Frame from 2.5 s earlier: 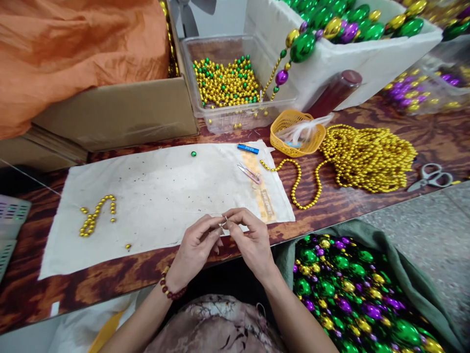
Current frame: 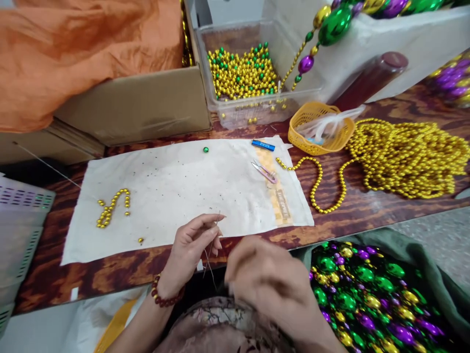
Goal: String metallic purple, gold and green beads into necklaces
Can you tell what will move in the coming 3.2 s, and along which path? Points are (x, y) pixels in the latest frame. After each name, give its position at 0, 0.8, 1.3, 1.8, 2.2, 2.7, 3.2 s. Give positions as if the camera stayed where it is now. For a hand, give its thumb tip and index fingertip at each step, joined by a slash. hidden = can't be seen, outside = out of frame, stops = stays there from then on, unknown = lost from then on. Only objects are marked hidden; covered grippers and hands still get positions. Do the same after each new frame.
long beading needle with white thread: (208, 255) (212, 254) (220, 232) (221, 232) (223, 223) (175, 205) (145, 202)
left hand: (218, 227)/(223, 218) (222, 231)/(228, 224) (224, 231)/(229, 224) (222, 230)/(230, 224) (220, 229)/(234, 225) (164, 220)/(178, 207) (127, 214)/(148, 202)
right hand: (236, 270)/(234, 283) (233, 224)/(226, 229) (233, 223)/(226, 229) (233, 222)/(226, 227) (228, 219)/(226, 224) unknown

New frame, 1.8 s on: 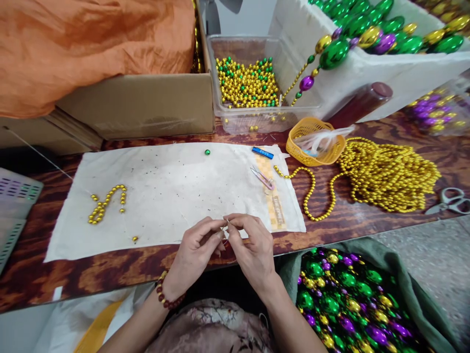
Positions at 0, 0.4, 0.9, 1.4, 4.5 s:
short strand of gold beads: (106, 202) (106, 202) (106, 202) (106, 202) (95, 230)
long beading needle with white thread: (222, 234) (224, 225) (188, 202) (169, 194) hidden
left hand: (223, 233)/(231, 227) (220, 231)/(234, 228) (166, 220)/(181, 208) (132, 212)/(153, 201) (111, 229)/(125, 230)

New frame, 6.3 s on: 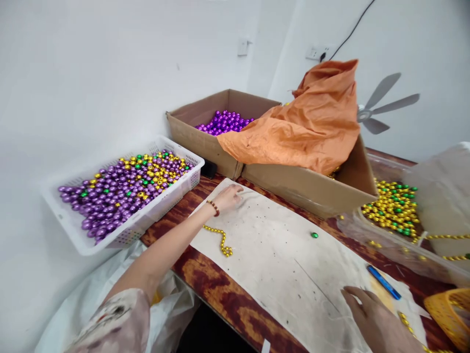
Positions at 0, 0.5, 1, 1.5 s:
left hand: (241, 199)/(243, 195) (142, 298)/(144, 294) (162, 250)/(162, 250) (173, 243)/(173, 245)
right hand: (344, 292)/(341, 293) (255, 269)/(257, 265) (195, 300)/(202, 288) (185, 323)/(181, 285)

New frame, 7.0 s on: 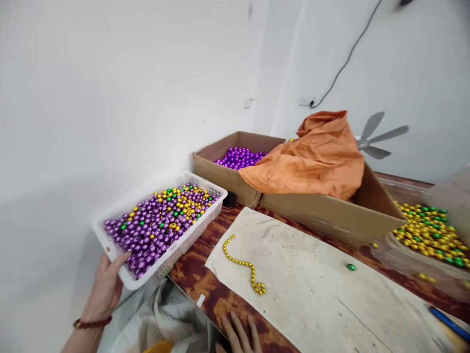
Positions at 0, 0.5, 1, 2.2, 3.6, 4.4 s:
short strand of gold beads: (246, 264) (246, 264) (246, 264) (246, 264) (256, 264) (257, 267)
white plastic basket of purple beads: (160, 226) (163, 225) (169, 231) (172, 225) stops
left hand: (133, 250)/(127, 242) (134, 263)/(127, 254) (131, 267)/(116, 260) unknown

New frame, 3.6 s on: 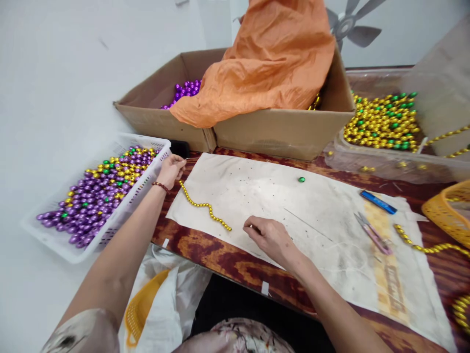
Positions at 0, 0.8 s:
right hand: (248, 227)/(244, 231) (261, 235)/(256, 241)

